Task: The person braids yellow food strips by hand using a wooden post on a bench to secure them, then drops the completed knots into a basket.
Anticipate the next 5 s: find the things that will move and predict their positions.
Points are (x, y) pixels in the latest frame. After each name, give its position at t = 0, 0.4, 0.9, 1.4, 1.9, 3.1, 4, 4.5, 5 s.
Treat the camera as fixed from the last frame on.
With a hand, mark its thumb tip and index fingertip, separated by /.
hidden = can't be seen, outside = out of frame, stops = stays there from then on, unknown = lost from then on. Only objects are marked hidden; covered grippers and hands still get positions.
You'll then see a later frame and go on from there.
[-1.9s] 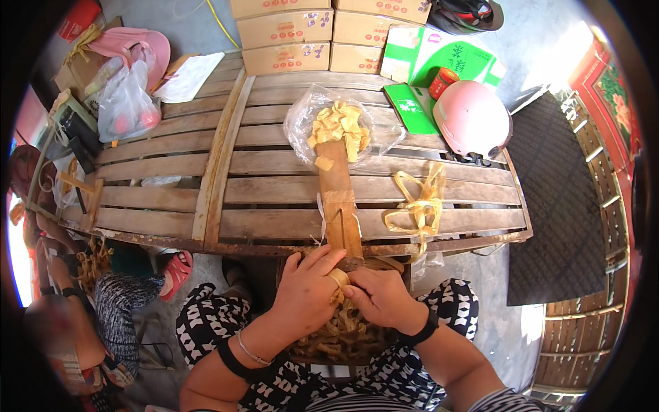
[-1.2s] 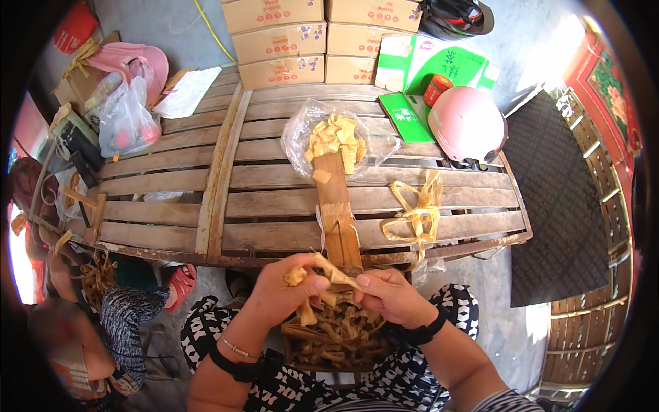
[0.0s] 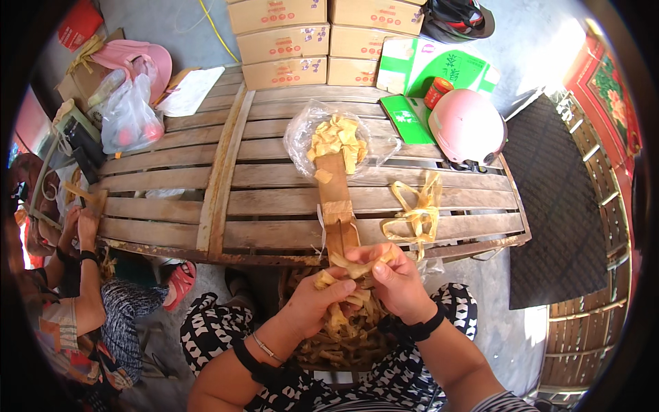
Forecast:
short yellow tofu skin strip: (350, 268) (332, 263) (319, 259) (359, 319) hidden hidden hidden hidden hidden
long yellow tofu skin strip: hidden hidden hidden hidden (360, 289) (366, 289) (473, 345) (535, 347) (541, 276)
left hand: (354, 284)/(361, 276) (333, 266)/(335, 258) (322, 258)/(323, 255) (351, 320)/(353, 314) (354, 337)/(356, 333) (323, 297)/(324, 295) (372, 295)/(366, 290) (421, 340)/(432, 310) (402, 252)/(398, 247)
right hand: (381, 270)/(376, 265) (371, 262)/(368, 260) (354, 256)/(354, 253) (397, 236)/(392, 240) (396, 158)/(392, 154) (386, 314)/(387, 306) unknown

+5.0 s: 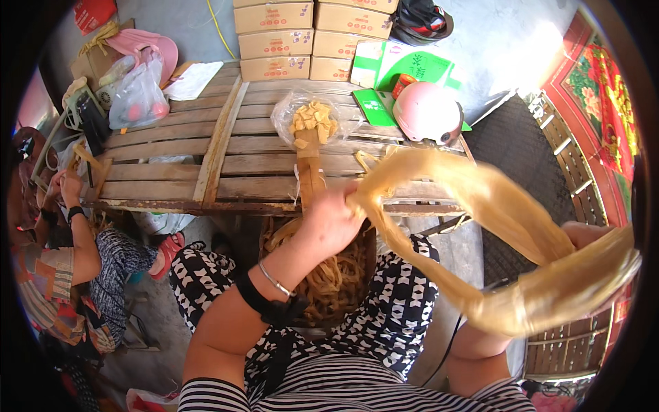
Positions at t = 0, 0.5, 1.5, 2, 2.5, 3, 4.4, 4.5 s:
long yellow tofu skin strip: (484, 201) (348, 235) (321, 245) (329, 245) (337, 235) (370, 227) (342, 243) (339, 244)
left hand: (371, 209)/(367, 206) (306, 241)/(305, 236) (321, 254)/(319, 241) (321, 245)/(327, 235) (309, 247)/(315, 236) (253, 269)/(257, 268) (326, 233)/(336, 223) (328, 230)/(337, 219)
right hand: (620, 279)/(607, 275) (393, 254)/(394, 234) (334, 258)/(335, 250) (339, 257)/(342, 251) (367, 238)/(366, 236) (505, 172)/(498, 179) (348, 230)/(337, 217) (343, 226)/(329, 214)

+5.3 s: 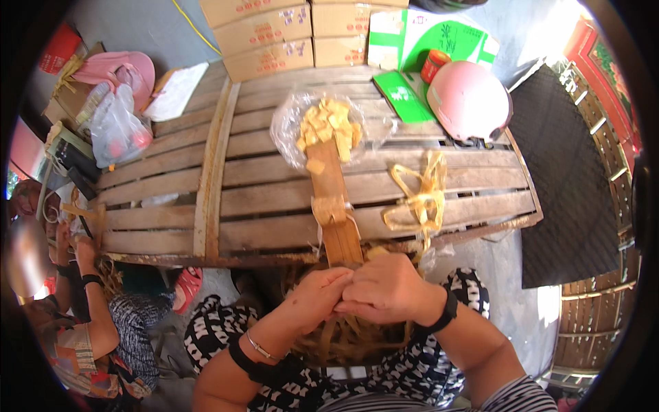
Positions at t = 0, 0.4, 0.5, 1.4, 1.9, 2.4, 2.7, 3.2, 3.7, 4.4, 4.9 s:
long yellow tofu skin strip: (351, 296) (339, 298) (352, 293) (344, 294) (341, 282) (355, 250) (375, 325) (344, 296) (345, 288) (345, 255) (324, 284)
left hand: (354, 279)/(364, 289) (376, 321)/(383, 300) (368, 309)/(370, 289) (337, 281)/(339, 279) (336, 279)/(330, 277) (331, 252)/(326, 247) (376, 317)/(374, 330) (362, 296)/(363, 281) (339, 287)/(342, 278) (333, 253)/(331, 251) (347, 276)/(352, 268)
right hand: (348, 309)/(363, 306) (355, 277)/(361, 289) (353, 290)/(354, 301) (359, 292)/(356, 312) (355, 278)/(359, 291) (370, 252)/(373, 243) (371, 289)/(362, 286) (349, 293)/(341, 298) (353, 289)/(359, 301) (365, 256)/(372, 259) (358, 281)/(358, 277)

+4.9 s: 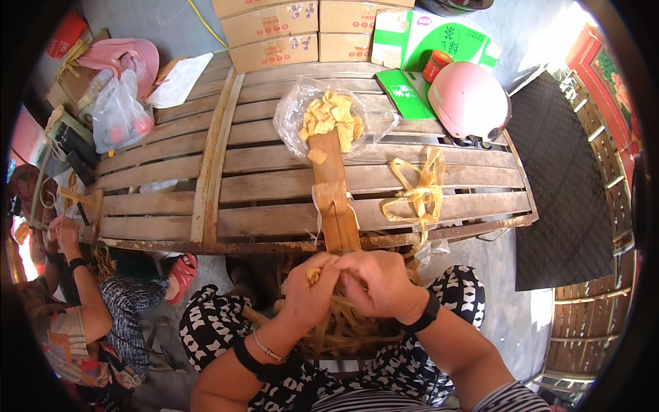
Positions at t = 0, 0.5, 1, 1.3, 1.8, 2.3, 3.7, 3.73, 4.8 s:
long yellow tofu skin strip: (317, 276) (349, 289) (338, 275) (332, 278) (340, 266) (341, 251) (329, 279) (327, 278) (331, 284)
left hand: (340, 268)/(345, 261) (350, 296)/(367, 277) (341, 281)/(343, 269) (325, 268)/(330, 267) (334, 263)/(331, 260) (325, 244)/(323, 246) (321, 270)/(327, 266) (315, 265)/(321, 261) (324, 248)/(325, 259)
right hand: (351, 274)/(351, 270) (352, 293)/(351, 300) (346, 290)/(348, 277) (359, 272)/(355, 302) (357, 263)/(359, 268) (363, 252)/(365, 247) (356, 280)/(353, 305) (360, 279)/(355, 308) (344, 268)/(354, 265)

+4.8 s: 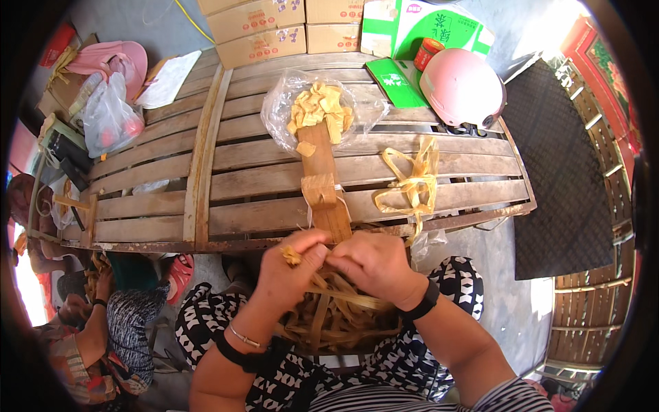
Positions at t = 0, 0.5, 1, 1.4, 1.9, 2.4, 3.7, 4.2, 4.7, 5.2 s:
long yellow tofu skin strip: (327, 278) (343, 283) (333, 268) (328, 278) (333, 275) (345, 221) (319, 273) (319, 276) (334, 253) (382, 241)
left hand: (319, 243)/(321, 254) (352, 307)/(368, 281) (335, 272)/(337, 257) (319, 269)/(325, 266) (330, 268)/(328, 262) (310, 236)/(309, 224) (323, 279)/(325, 269) (305, 262)/(308, 262) (321, 250)/(319, 249) (353, 301)/(349, 291)
right hand: (340, 262)/(349, 258) (348, 276)/(344, 283) (352, 267)/(349, 269) (345, 277)/(348, 303) (345, 271)/(348, 294) (354, 231)/(363, 226) (333, 283)/(334, 280) (357, 269)/(356, 299) (352, 254)/(357, 256) (412, 188)/(423, 196)

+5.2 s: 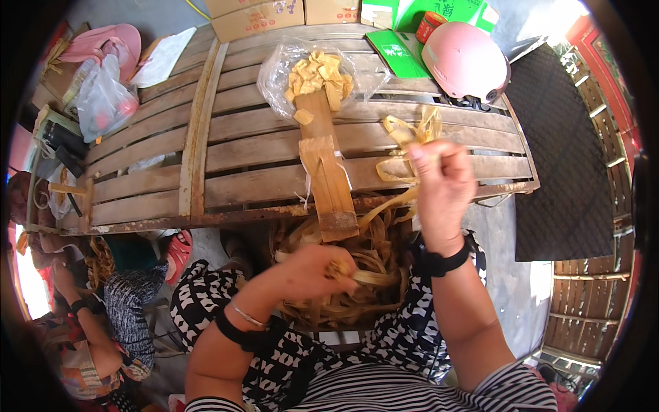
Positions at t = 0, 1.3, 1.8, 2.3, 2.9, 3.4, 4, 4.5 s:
long yellow tofu skin strip: (383, 211) (343, 258) (347, 236) (342, 249) (335, 223) (330, 222) (339, 255) (330, 243)
left hand: (353, 275)/(349, 265) (342, 273)/(366, 239) (350, 245)/(356, 225) (332, 241)/(338, 238) (323, 225)/(321, 223) (317, 217)/(319, 215) (344, 271)/(360, 240) (337, 249)/(340, 234)
right hand: (415, 155)/(427, 165) (343, 255)/(343, 269) (365, 227)/(363, 233) (362, 241)/(351, 274) (354, 220)/(359, 230) (342, 235)/(352, 227) (342, 258)/(342, 269) (346, 249)/(347, 249)

